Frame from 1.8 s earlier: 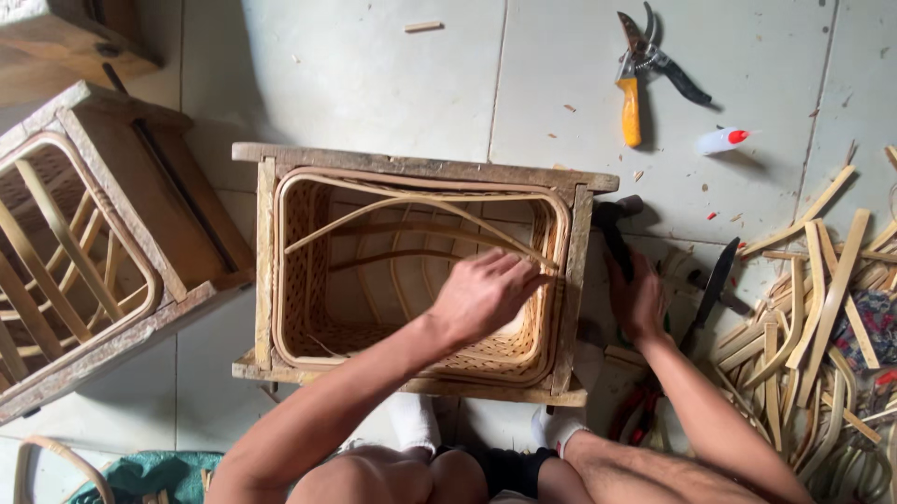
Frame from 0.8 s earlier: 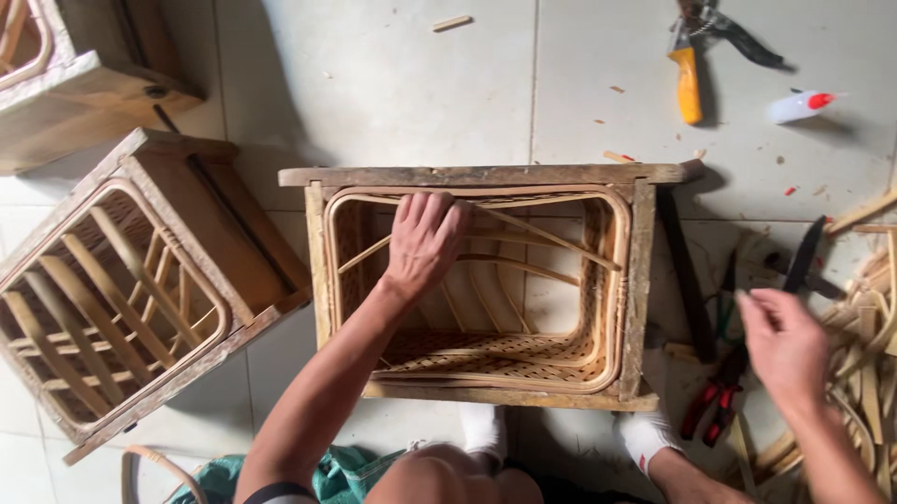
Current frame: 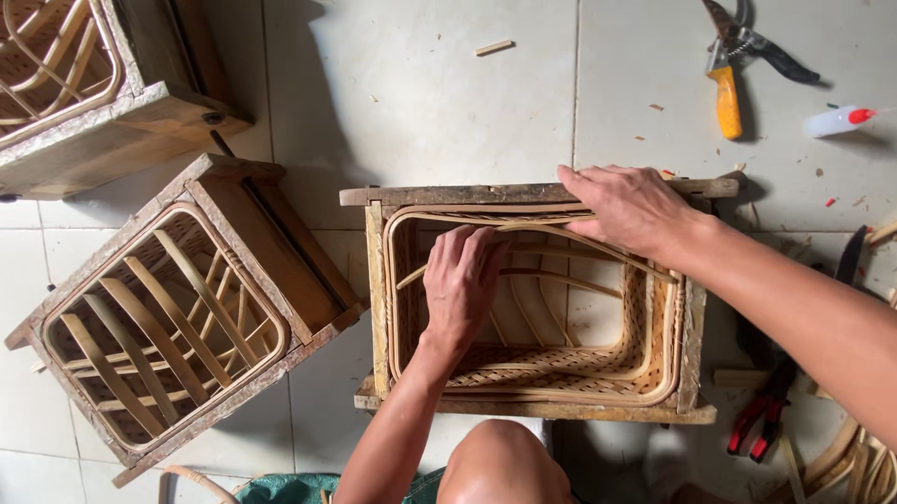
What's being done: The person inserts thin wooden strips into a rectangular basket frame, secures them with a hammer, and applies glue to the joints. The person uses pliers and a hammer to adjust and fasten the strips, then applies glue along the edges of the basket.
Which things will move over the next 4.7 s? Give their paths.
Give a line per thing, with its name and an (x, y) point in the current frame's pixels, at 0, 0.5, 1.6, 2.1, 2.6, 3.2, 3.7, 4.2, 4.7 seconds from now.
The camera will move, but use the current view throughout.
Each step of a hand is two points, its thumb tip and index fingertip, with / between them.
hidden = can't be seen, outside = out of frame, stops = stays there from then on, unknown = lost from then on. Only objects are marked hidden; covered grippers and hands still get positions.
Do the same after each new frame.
red and black pliers: (762, 413) (762, 413) (743, 402) (857, 428) (620, 322) (613, 321) (621, 344) (707, 321) (751, 380)
long arched bamboo strip: (530, 227) (535, 229) (487, 247) stops
left hand: (502, 245)/(489, 225) (494, 247)/(487, 231) (568, 213)/(609, 152) (602, 201)/(631, 155) (602, 208)/(628, 158) (597, 214)/(625, 167) (587, 213)/(613, 168) (582, 207)/(579, 192) (626, 356)/(621, 343)
right hand: (571, 229)/(563, 172) (580, 223)/(574, 156) (724, 408)/(777, 389) (833, 430)/(819, 417) (626, 340)/(597, 314) (613, 326)/(596, 317) (627, 361)/(597, 338) (695, 337)/(673, 360) (758, 428)/(751, 412)

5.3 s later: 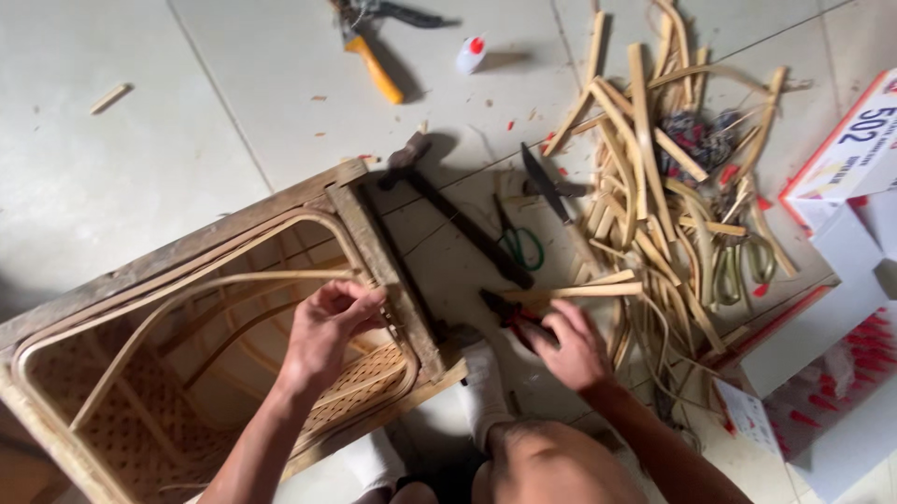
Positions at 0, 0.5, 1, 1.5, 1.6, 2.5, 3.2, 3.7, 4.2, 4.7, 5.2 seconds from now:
flat bent bamboo strip: hidden hidden hidden (65, 360) (76, 356) (495, 198) hidden hidden hidden hidden hidden
pale curved bamboo strip: hidden hidden hidden hidden hidden (655, 56) (682, 48) (644, 46) (456, 159) outside outside
left hand: (372, 296)/(369, 301) (380, 294)/(377, 295) (143, 427)/(98, 428) (126, 422)/(75, 434) (126, 419)/(78, 427) (125, 460)/(110, 460) (108, 453)/(111, 460) (120, 424)/(89, 424) (147, 411)/(104, 414) (143, 427)/(85, 436) (143, 422)/(84, 432)

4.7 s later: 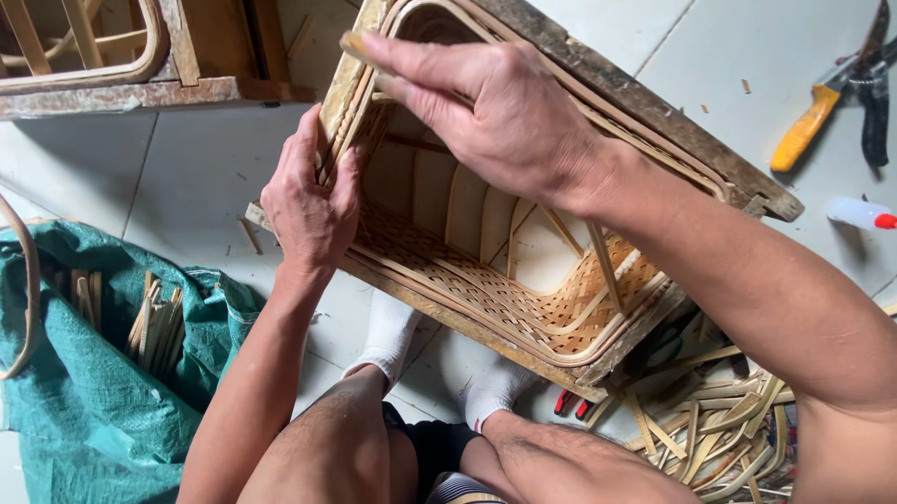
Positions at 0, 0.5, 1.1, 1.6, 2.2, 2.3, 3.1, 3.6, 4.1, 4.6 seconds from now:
pale curved bamboo strip: (469, 105) (459, 100) (444, 138) (451, 146) (500, 155) (537, 160) (623, 205) stops
left hand: (350, 151)/(317, 102) (356, 148)/(322, 99) (356, 138)/(321, 102) (348, 146)/(345, 90) (356, 153)/(376, 104) (366, 144)/(384, 102) (488, 323)/(505, 303) (478, 328)/(518, 304) (486, 358)/(515, 303) (499, 323)/(512, 284)
right hand: (407, 101)/(378, 59) (411, 105)/(375, 54) (404, 141)/(372, 94) (399, 148)/(374, 114) (424, 153)/(399, 124) (467, 150)/(443, 103) (608, 304)/(626, 296) (601, 307)/(616, 301) (634, 366)/(663, 342) (699, 433)/(705, 426)

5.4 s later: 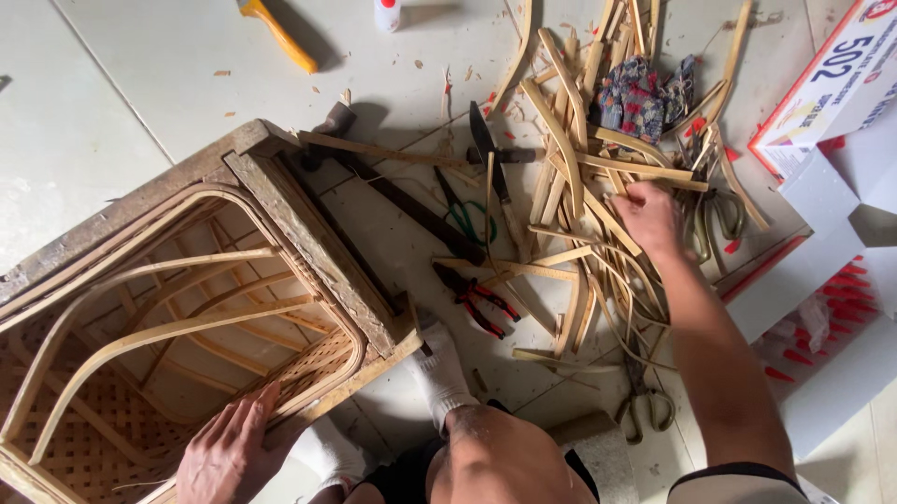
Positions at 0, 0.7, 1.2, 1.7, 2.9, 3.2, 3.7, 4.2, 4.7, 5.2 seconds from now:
dark-handled hammer: (392, 192) (392, 192) (392, 192) (392, 192) (392, 192) (392, 192) (392, 192) (392, 192) (402, 134) (270, 171)
bent bamboo strip: (624, 193) (564, 140) (45, 387) (118, 363) (136, 303) (189, 275) (212, 286) stops
left hand: (290, 425)/(272, 373) (116, 446)/(27, 479) (124, 436)/(57, 448) (126, 436)/(58, 450) (108, 436)/(7, 467) (141, 418)/(73, 423) (223, 250)/(112, 185) (235, 182)/(166, 164) (232, 167)/(181, 147) (244, 167)/(193, 153)
right hand: (624, 199)/(630, 192) (547, 183)/(515, 147) outside (20, 461)/outside (87, 428)/(34, 432) (129, 392)/(57, 393) (421, 192)/(404, 168) (473, 225)/(478, 187) (403, 144)/(403, 116) (319, 173)/(323, 163)

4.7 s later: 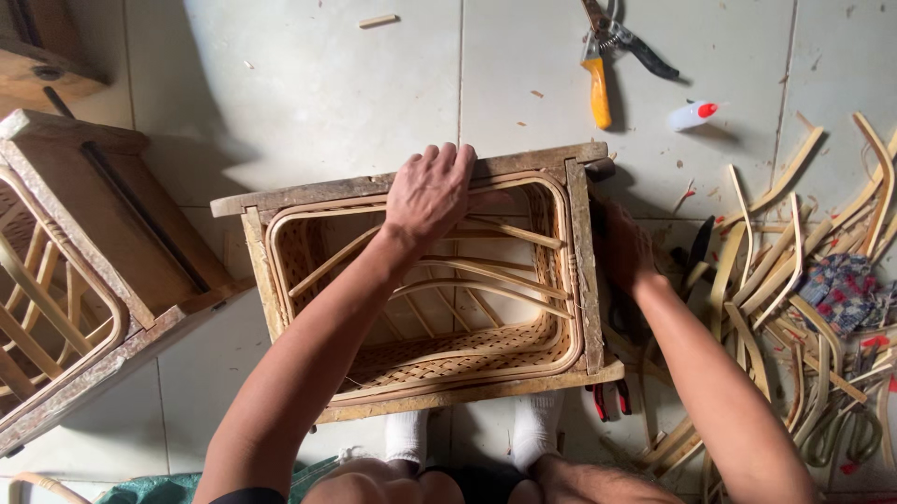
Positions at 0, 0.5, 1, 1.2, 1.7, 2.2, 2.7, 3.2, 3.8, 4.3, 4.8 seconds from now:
dark-handled hammer: (605, 217) (612, 217) (656, 352) (609, 429) (605, 395) (607, 442) (645, 279) (629, 171) (588, 219) (594, 183) (594, 183)
short bent bamboo strip: (747, 224) (747, 224) (747, 224) (747, 224) (747, 224) (747, 224) (747, 224) (747, 224) (747, 224) (698, 235) (662, 238)
left hand: (494, 185)/(456, 152) (499, 189)/(458, 159) (505, 192)/(460, 161) (511, 191)/(466, 157) (514, 186)/(470, 157) (514, 201)/(468, 151) (499, 195)/(453, 158) (452, 189)/(433, 155) (437, 256)/(412, 160) (441, 305)/(418, 215) (435, 393)/(455, 335)
right hand: (594, 222)/(601, 202) (609, 229)/(605, 222) (649, 357)/(643, 318) (609, 442)/(588, 380) (622, 411)/(607, 345) (622, 443)/(614, 400) (650, 291)/(645, 293) (610, 199)/(611, 185) (551, 243)/(565, 220) (705, 237)/(702, 230) (670, 247)/(667, 229)

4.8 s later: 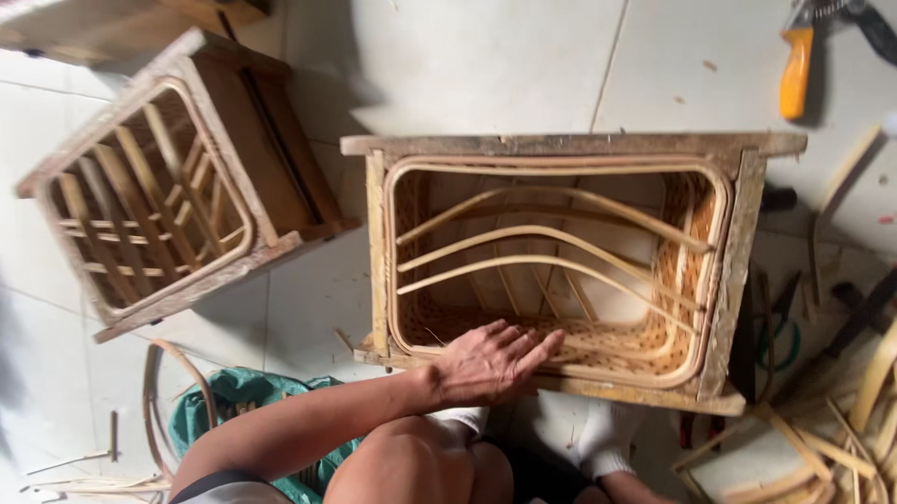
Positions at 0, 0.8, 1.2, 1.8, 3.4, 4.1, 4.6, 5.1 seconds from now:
short bent bamboo strip: (868, 254) (719, 261) (680, 261) (680, 270) (701, 248) stops
short bent bamboo strip: outside outside outside outside hidden (675, 258) (640, 271) (620, 285)
left hand: (525, 371)/(557, 320) (533, 358)/(546, 329) (591, 291)/(603, 247) (636, 167)/(585, 114) (569, 164)/(517, 103) (522, 369)/(531, 340) (583, 218)/(580, 140) (588, 175)/(537, 130)
right hand: (887, 282)/(889, 257) (746, 199)/(774, 160) (683, 208)/(700, 167) (662, 207)/(668, 169) outside (686, 219)/(710, 183) (635, 229)/(645, 190) (608, 225)/(608, 190)

